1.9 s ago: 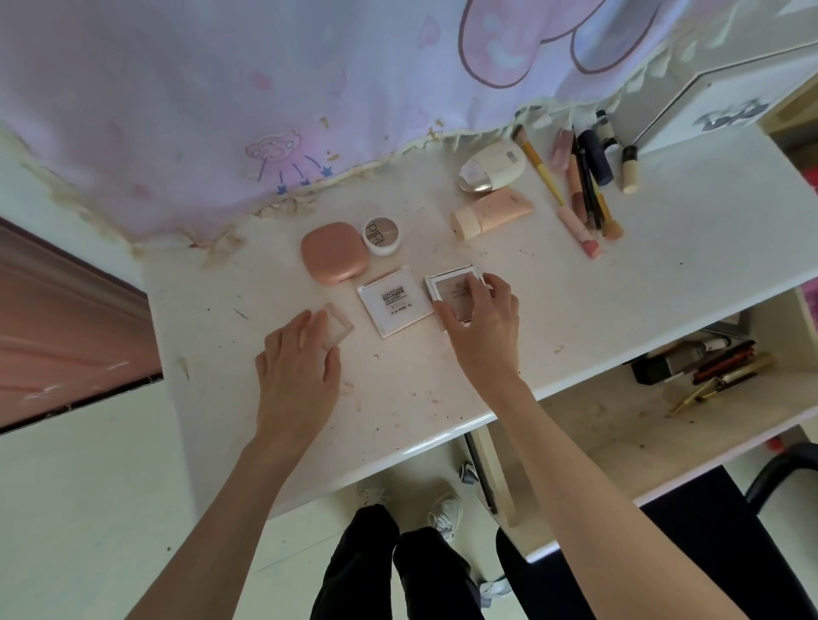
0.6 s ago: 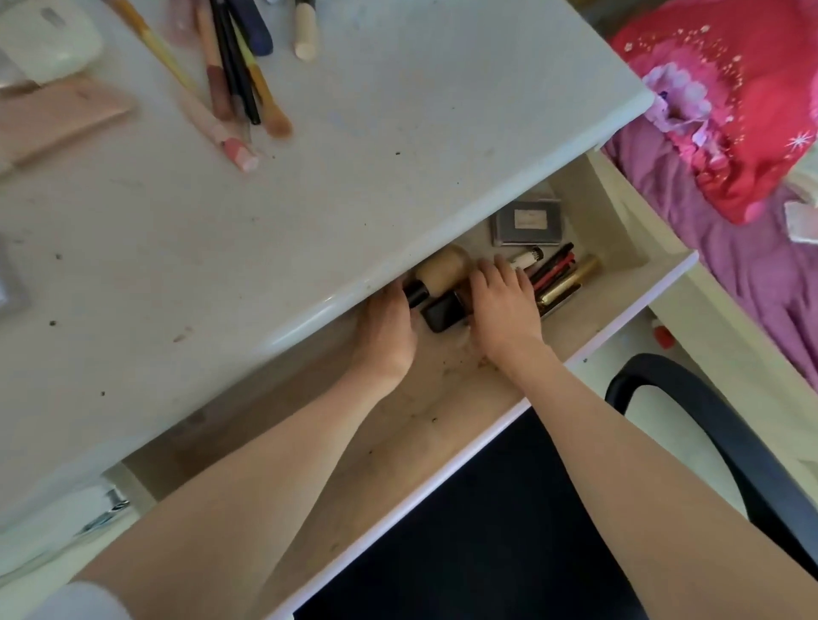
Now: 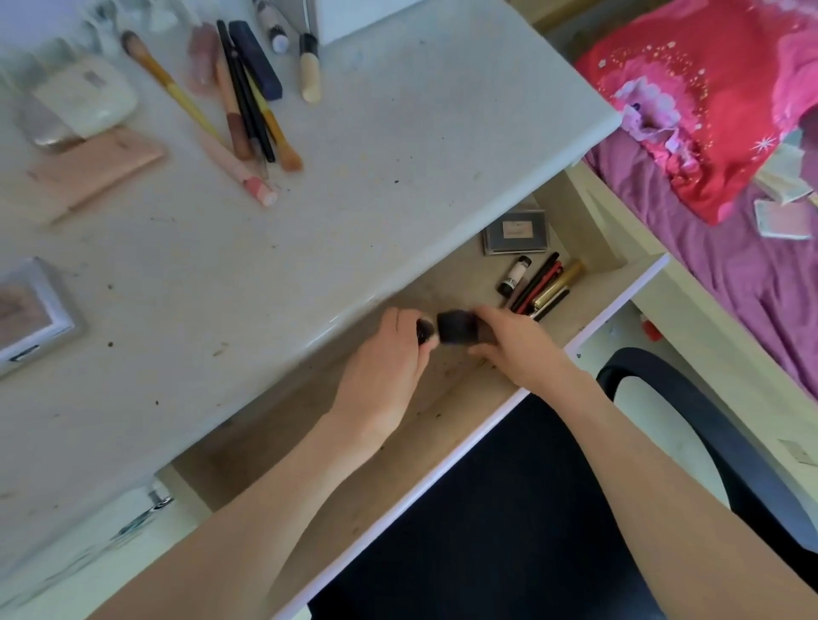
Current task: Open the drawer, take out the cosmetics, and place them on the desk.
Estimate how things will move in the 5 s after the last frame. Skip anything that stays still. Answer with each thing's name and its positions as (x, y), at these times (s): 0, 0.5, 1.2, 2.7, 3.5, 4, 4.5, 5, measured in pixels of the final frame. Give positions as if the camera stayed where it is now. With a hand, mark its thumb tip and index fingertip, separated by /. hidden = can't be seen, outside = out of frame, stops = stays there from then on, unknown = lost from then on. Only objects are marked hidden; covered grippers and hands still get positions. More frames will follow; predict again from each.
beige foundation bottle with round black cap: (423, 332) (322, 312) outside hidden hidden hidden hidden outside
square dark foundation bottle: (468, 327) (420, 268) (149, 158) (112, 154) stops
bunch of concealer and lip gloss tubes: (511, 280) (511, 280) (511, 280) (511, 280) (518, 271) (493, 297) (466, 295) (260, 165)
bunch of gold mascara and red and black pencils: (546, 284) (546, 284) (546, 284) (546, 284) (528, 299) (517, 306) (518, 279) (379, 193)
left hand: (432, 331)/(426, 324) (315, 285)/(306, 270) outside (468, 370)/(484, 324) (512, 301)/(510, 261) (468, 297)/(477, 289) (470, 310)/(467, 308) (270, 181)/(284, 160)
right hand: (469, 346)/(465, 318) (394, 275)/(410, 252) (98, 176)/(96, 136) (528, 321)/(527, 297) (539, 293)/(528, 270) (531, 299)/(525, 298) (514, 287)/(521, 298) (344, 165)/(344, 171)

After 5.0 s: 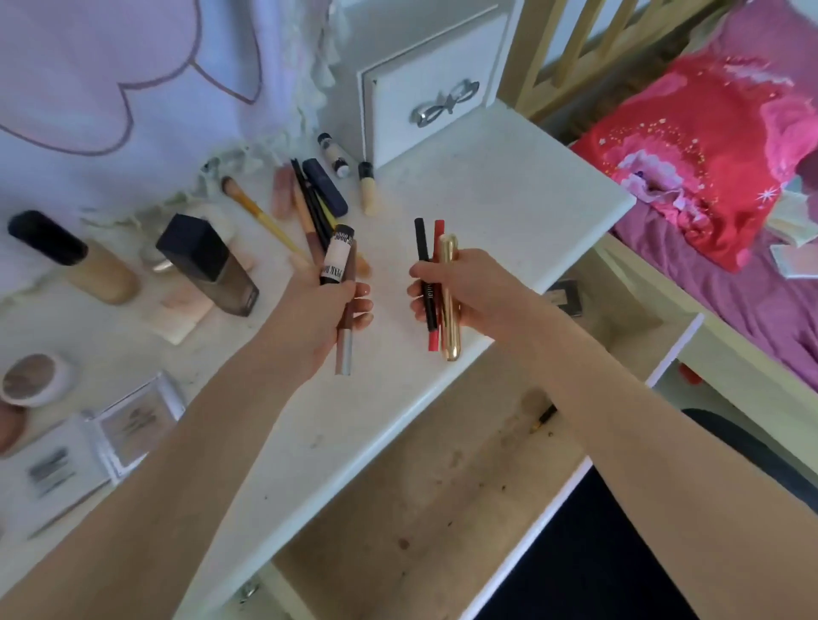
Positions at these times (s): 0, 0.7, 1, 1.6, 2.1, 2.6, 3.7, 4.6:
bunch of concealer and lip gloss tubes: (341, 277) (338, 193) (327, 185) (319, 202) stops
bunch of gold mascara and red and black pencils: (440, 289) (367, 213) stops
dark eyebrow pencil and thin yellow brush: (543, 418) (543, 418) (543, 418) (543, 418) (551, 406) (549, 407) (496, 398) (334, 227)
silver makeup pen and black-gold brush: hidden hidden hidden hidden (574, 376) (561, 392) (545, 406) (384, 230)
left hand: (352, 290)/(365, 274) (321, 201)/(326, 183) (327, 209)/(351, 211) (462, 336)/(469, 300) (544, 413)/(550, 401) (540, 410)/(538, 414) (485, 429)/(486, 430) (324, 238)/(342, 258)
right hand: (412, 272)/(412, 276) (354, 176)/(361, 181) (377, 193)/(365, 191) (528, 318)/(517, 303) (603, 360)/(575, 346) (578, 374)/(571, 369) (578, 400)/(582, 414) (366, 238)/(363, 229)

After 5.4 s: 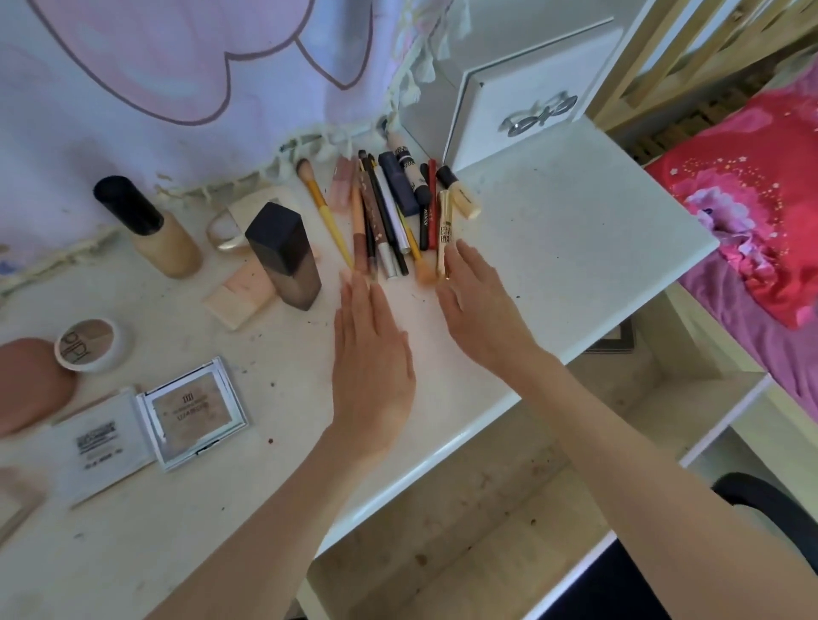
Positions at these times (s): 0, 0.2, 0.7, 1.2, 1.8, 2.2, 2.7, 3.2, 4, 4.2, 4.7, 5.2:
gray rectangular makeup palette: (612, 336) (612, 336) (612, 336) (612, 336) (609, 342) (589, 386) (589, 416) (491, 494) (254, 483) stops
left hand: (393, 324)/(366, 275) (374, 314)/(367, 245) (441, 381)/(427, 327) (537, 485)/(574, 446) (541, 460)/(555, 426) (544, 460)/(558, 426) (509, 468)/(542, 436) (383, 543)/(403, 494) (172, 618)/(165, 544) (171, 619)/(181, 533) outside outside/(477, 601)
right hand: (443, 279)/(446, 239) (441, 296)/(454, 247) (477, 352)/(485, 305) (615, 420)/(613, 374) (593, 379)/(595, 331) (601, 394)/(596, 359) (597, 411)/(593, 396) (507, 478)/(499, 452) (280, 512)/(267, 518) (276, 517)/(283, 503) outside/(542, 589) (576, 580)/(572, 532)

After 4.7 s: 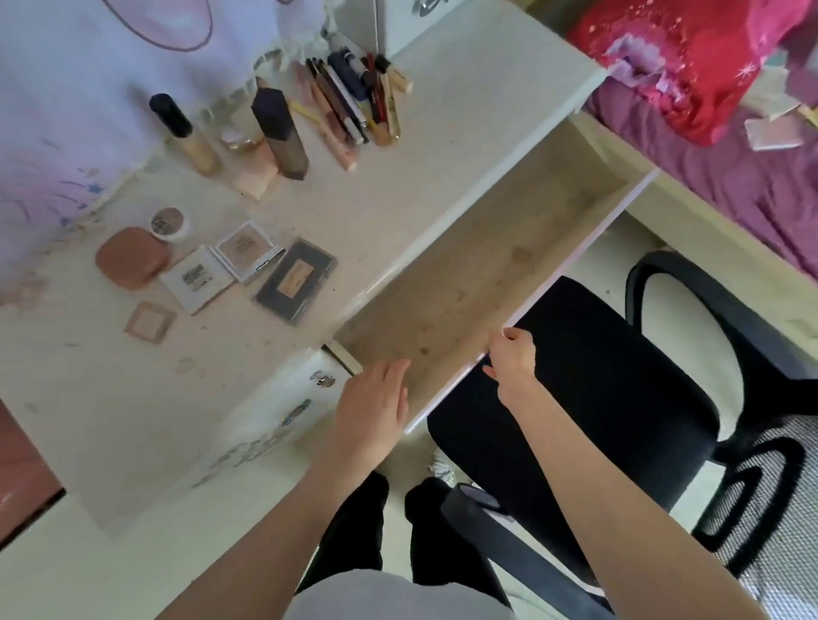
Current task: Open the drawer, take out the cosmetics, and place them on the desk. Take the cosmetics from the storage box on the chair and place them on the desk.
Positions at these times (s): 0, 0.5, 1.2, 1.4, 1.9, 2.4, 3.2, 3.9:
wooden drawer with lilac front: (486, 275) (489, 270) (515, 225) (509, 210) (492, 191) (444, 216) (444, 216) hidden
left hand: (402, 381)/(408, 354) (468, 365)/(461, 349) (437, 348)/(419, 281) (424, 312)/(400, 245) (390, 295)/(386, 242) (331, 229)/(312, 175) outside unknown
right hand: (492, 337)/(499, 329) (518, 314)/(518, 298) (504, 286)/(507, 270) (486, 264)/(480, 247) (458, 232)/(462, 222) (391, 193)/(404, 161) outside unknown

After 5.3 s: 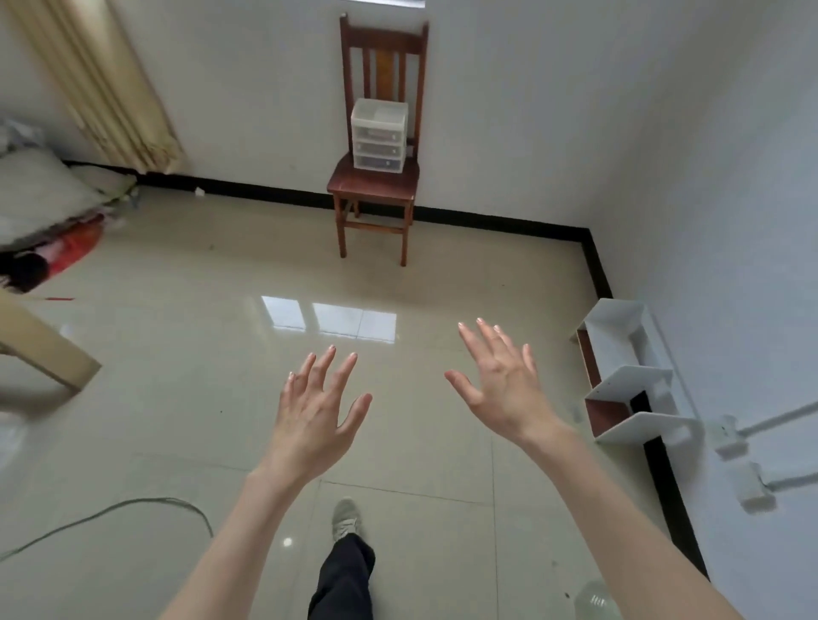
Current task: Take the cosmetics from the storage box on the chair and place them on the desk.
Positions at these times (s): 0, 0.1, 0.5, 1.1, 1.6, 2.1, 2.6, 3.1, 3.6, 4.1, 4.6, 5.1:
left hand: (363, 392)/(350, 346) (348, 348)/(337, 310) (314, 219)/(308, 194) (332, 117)/(325, 100) (343, 96)/(338, 86) (362, 92)/(361, 99) (367, 124)/(374, 138) (365, 132)/(375, 142) (361, 146)/(370, 156) (363, 130)/(360, 130) (370, 136)/(369, 144) (366, 125)/(368, 129)
right hand: (447, 367)/(461, 319) (423, 322)/(437, 280) (364, 207)/(378, 180) (365, 106)/(373, 88) (368, 88)/(374, 76) (375, 98)/(378, 89) (384, 125)/(385, 115) (386, 126)/(385, 115) (385, 127)/(385, 115) (386, 125)/(386, 116) (385, 142)/(387, 147) (389, 130)/(389, 138)

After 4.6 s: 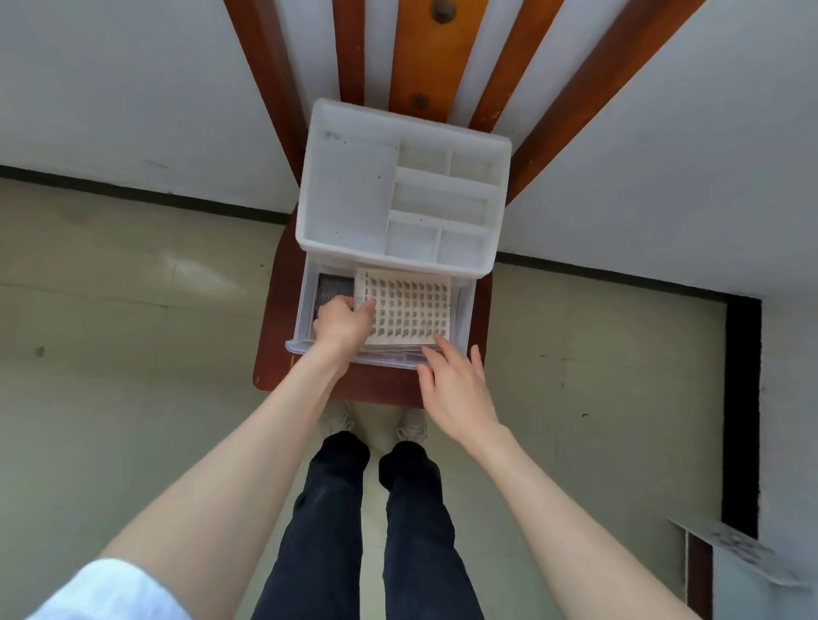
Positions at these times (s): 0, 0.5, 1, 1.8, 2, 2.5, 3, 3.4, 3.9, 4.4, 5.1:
clear plastic organizer drawer: (385, 317) (385, 317) (385, 317) (390, 322) (392, 319) (397, 282) (389, 271) (389, 271) (389, 271) hidden hidden
clear case of false eyelashes: (404, 309) (404, 350) (501, 339) (507, 340) (507, 327) (512, 280) (524, 293) (635, 492) outside outside hidden
dark brown square compact: (335, 291) (335, 291) (343, 296) (346, 318) (308, 357) (306, 275) (300, 270) (443, 439) outside outside hidden
left hand: (369, 296)/(363, 305) (357, 336)/(365, 340) (349, 319)/(365, 273) (341, 290)/(334, 278) (287, 332)/(300, 338) (282, 279)/(304, 270) (273, 272)/(298, 261) (446, 394)/(446, 400) outside outside unknown
right hand: (423, 359)/(425, 337) (443, 355)/(438, 346) (528, 374)/(519, 360) (492, 389)/(457, 377) (488, 377)/(448, 364) (489, 321)/(450, 309) (503, 340)/(467, 325) (645, 548)/(642, 524) outside outside unknown

